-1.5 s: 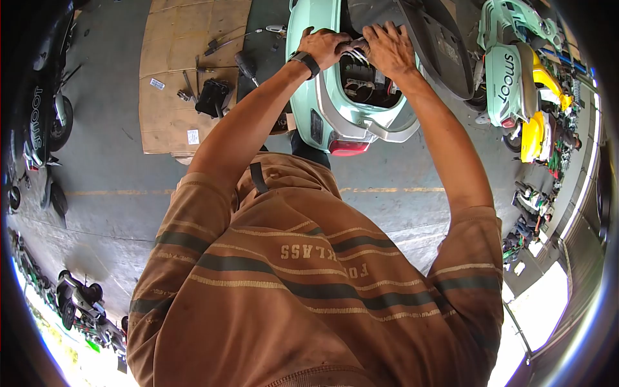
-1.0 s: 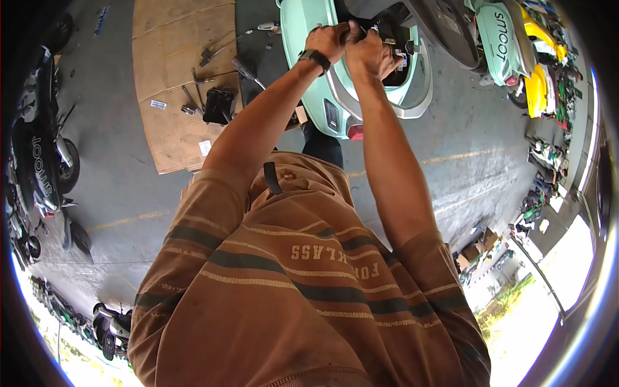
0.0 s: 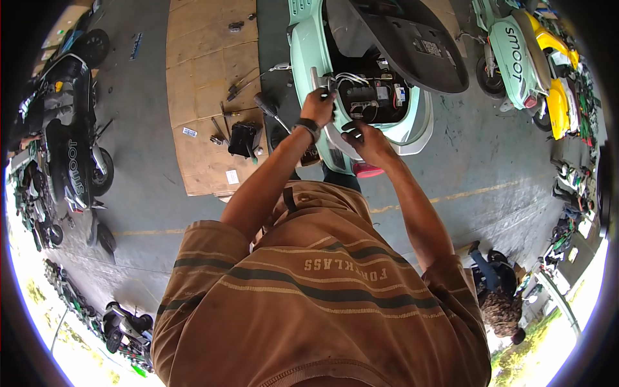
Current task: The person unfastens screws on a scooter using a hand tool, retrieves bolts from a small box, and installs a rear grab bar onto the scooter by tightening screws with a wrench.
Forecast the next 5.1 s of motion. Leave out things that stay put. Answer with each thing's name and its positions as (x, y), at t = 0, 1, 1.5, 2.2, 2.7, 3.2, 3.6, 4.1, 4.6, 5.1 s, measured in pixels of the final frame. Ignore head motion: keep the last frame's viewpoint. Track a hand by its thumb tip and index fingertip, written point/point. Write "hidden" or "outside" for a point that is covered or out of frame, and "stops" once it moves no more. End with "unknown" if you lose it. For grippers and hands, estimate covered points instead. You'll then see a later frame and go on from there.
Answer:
L-shaped metal socket wrench: (331, 97) (311, 62) (307, 63) (313, 57) (328, 50) (327, 53) (327, 23) (343, 99) (365, 141) (385, 185)
small black part: (352, 130) (369, 128) (342, 77) (340, 77) (337, 76) (336, 76) (347, 87) (366, 106) (355, 81) (350, 108)
left hand: (332, 94)/(328, 92) (308, 67)/(323, 72) (307, 71)/(322, 74) (310, 38)/(305, 45) (329, 34)/(327, 36) (331, 37)/(329, 39) (331, 32)/(326, 34) (336, 102)/(342, 109) (234, 188)/(238, 189) (233, 187)/(234, 185)
right hand: (349, 135)/(352, 129) (362, 127)/(366, 126) (329, 76)/(344, 82) (326, 77)/(341, 79) (327, 75)/(338, 78) (327, 78)/(333, 77) (328, 59)/(333, 55) (359, 106)/(364, 103) (351, 82)/(359, 81) (342, 104)/(354, 105)

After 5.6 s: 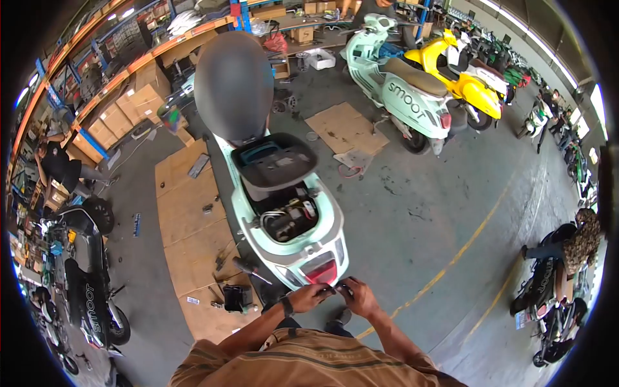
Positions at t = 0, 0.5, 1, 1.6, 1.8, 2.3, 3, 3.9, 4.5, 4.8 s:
L-shaped metal socket wrench: (326, 289) (409, 279) (390, 205) hidden hidden hidden (291, 75) (280, 45) (277, 40) (281, 53)
small black part: (344, 288) (453, 299) hidden hidden hidden hidden (344, 63) (330, 45) (322, 35) (325, 39)
left hand: (331, 295)/(331, 293) (411, 283)/(407, 280) (394, 207)/(389, 210) (333, 172)/(338, 172) (338, 175)/(341, 180) (313, 128)/(313, 132) (292, 74)/(293, 75) (280, 45)/(280, 46) (278, 40)/(277, 41) (281, 52)/(281, 54)
right hand: (342, 289)/(342, 284) (452, 295)/(450, 296) (430, 239)/(427, 242) (422, 156)/(421, 160) (402, 97)/(401, 101) (398, 126)/(400, 128) (343, 61)/(344, 65) (329, 47)/(330, 50) (320, 35)/(320, 37) (323, 38)/(324, 40)

